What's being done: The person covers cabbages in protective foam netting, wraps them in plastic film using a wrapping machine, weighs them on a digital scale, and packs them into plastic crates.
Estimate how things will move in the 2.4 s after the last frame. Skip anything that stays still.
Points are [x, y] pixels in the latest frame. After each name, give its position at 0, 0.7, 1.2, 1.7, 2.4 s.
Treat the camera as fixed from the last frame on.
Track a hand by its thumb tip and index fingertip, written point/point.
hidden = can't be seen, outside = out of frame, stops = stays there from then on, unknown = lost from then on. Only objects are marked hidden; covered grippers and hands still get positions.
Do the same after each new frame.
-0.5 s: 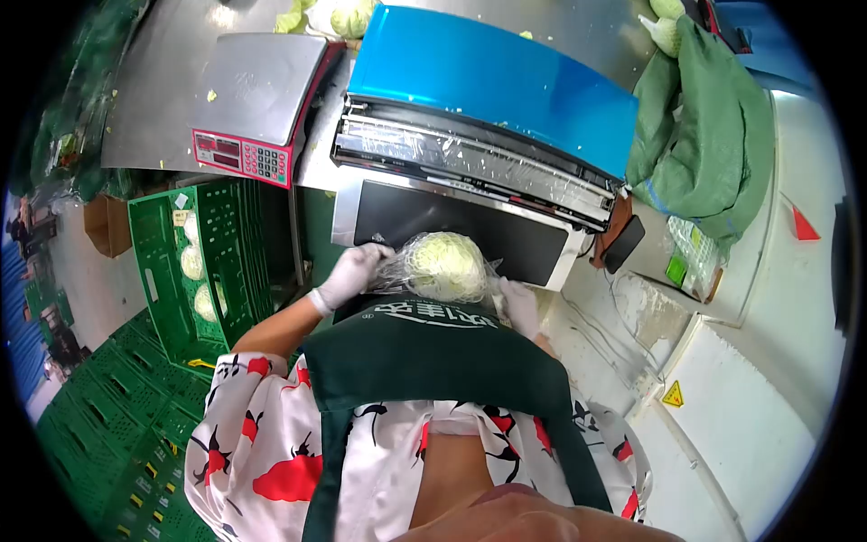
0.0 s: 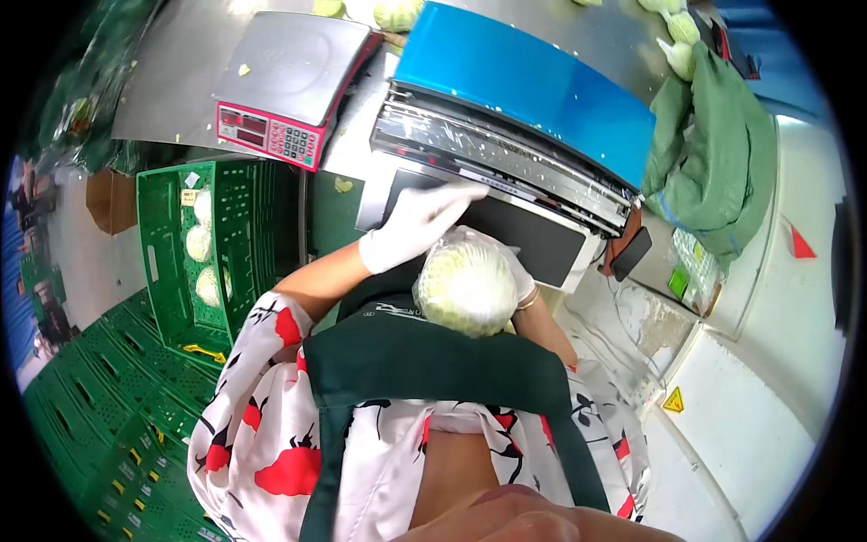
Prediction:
cabbage in foam net and plastic film: [467, 286] [194, 226] [159, 188] hidden hidden
left hand: [463, 214]/[479, 193] [178, 229]/[192, 205] [231, 79]/[229, 69] outside outside
right hand: [466, 245]/[445, 238] [499, 177]/[487, 169] [544, 135]/[530, 132] [708, 125]/[710, 131] [681, 114]/[683, 114]

